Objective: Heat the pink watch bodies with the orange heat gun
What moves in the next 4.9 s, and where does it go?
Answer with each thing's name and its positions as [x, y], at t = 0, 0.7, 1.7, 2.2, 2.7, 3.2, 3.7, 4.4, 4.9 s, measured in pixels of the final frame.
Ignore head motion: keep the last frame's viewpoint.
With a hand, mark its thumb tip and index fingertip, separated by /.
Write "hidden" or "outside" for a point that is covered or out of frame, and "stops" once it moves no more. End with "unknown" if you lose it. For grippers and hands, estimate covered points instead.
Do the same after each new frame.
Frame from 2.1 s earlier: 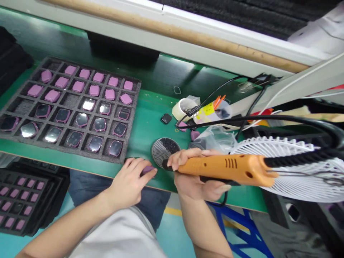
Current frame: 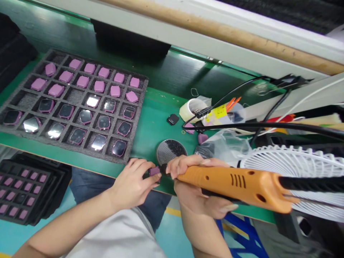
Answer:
orange heat gun tool: [231, 184] [218, 184] hidden hidden [257, 185] [255, 172] [237, 167] [231, 168] [249, 180]
pink watch body: [153, 172] [153, 171] [146, 168] [59, 103] [65, 98] [70, 93] stops
pink watch body: [56, 90] [56, 90] hidden hidden hidden hidden [154, 167] stops
left hand: [156, 182]/[161, 176] [156, 181]/[160, 176] [148, 172]/[156, 157] [75, 98]/[75, 97] [64, 95]/[65, 93] [113, 133]/[115, 126] [151, 174]/[159, 169] [149, 174]/[159, 169] [154, 177]/[160, 171]
right hand: [241, 213]/[206, 165] [226, 212]/[195, 165] unknown

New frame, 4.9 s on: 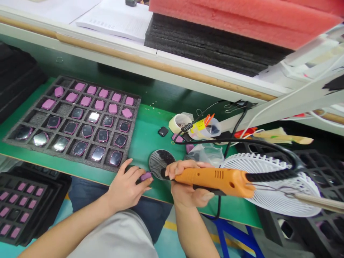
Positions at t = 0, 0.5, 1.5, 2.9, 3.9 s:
orange heat gun tool: [211, 180] [193, 175] [181, 175] [197, 176] [192, 177]
right hand: [211, 196]/[198, 164] [195, 194]/[182, 164] [176, 195]/[169, 166] [199, 195]/[182, 167] [194, 194]/[179, 165]

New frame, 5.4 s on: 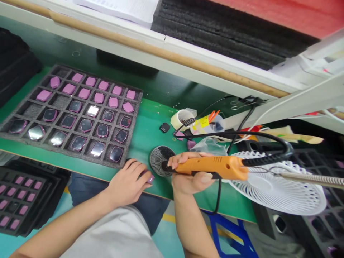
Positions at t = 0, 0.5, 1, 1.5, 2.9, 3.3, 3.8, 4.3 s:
orange heat gun tool: [210, 166] [207, 166] [207, 168] [205, 179] [218, 201] [210, 188] [205, 187] [218, 203]
right hand: [203, 172]/[200, 155] [207, 176]/[197, 156] [208, 179]/[198, 157] [208, 195]/[194, 166] [229, 226]/[200, 181] [220, 212]/[197, 173] [209, 205]/[190, 171] [233, 228]/[199, 183]

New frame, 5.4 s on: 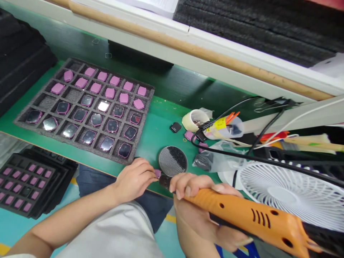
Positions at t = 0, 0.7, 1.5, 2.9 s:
orange heat gun tool: [242, 214] [225, 191] [207, 187] [226, 169]
right hand: [261, 247]/[219, 190] [230, 214]/[208, 174] [204, 210]/[192, 170] [223, 173]/[231, 157]

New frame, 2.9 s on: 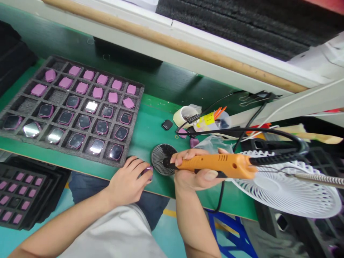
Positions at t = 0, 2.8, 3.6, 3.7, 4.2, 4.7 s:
orange heat gun tool: [214, 165] [205, 165] [218, 162] [217, 163] [215, 164] [215, 167]
pink watch body: [148, 170] hidden [56, 96] stops
pink watch body: [39, 90] hidden [114, 146] [137, 170] [146, 170] [146, 170]
left hand: [148, 180]/[154, 173] [53, 101]/[63, 97] [106, 146]/[111, 138] [128, 171]/[139, 167] [145, 176]/[152, 172] [146, 178]/[153, 171]
right hand: [212, 170]/[219, 152] [211, 174]/[214, 151] [215, 168]/[226, 151] [215, 167]/[224, 151] [210, 169]/[220, 152] [215, 176]/[222, 154]

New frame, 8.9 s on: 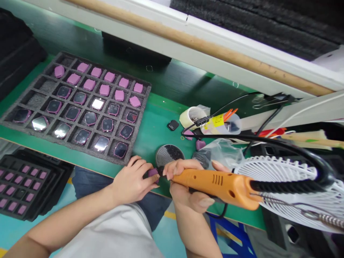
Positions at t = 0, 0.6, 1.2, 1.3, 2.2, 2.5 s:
orange heat gun tool: [211, 183] [204, 183] [234, 175] [233, 174] [251, 193] [223, 188]
right hand: [211, 209]/[215, 164] [199, 205]/[202, 161] [240, 189]/[233, 159] [238, 187]/[232, 159] [264, 224]/[241, 169] [231, 216]/[224, 166]

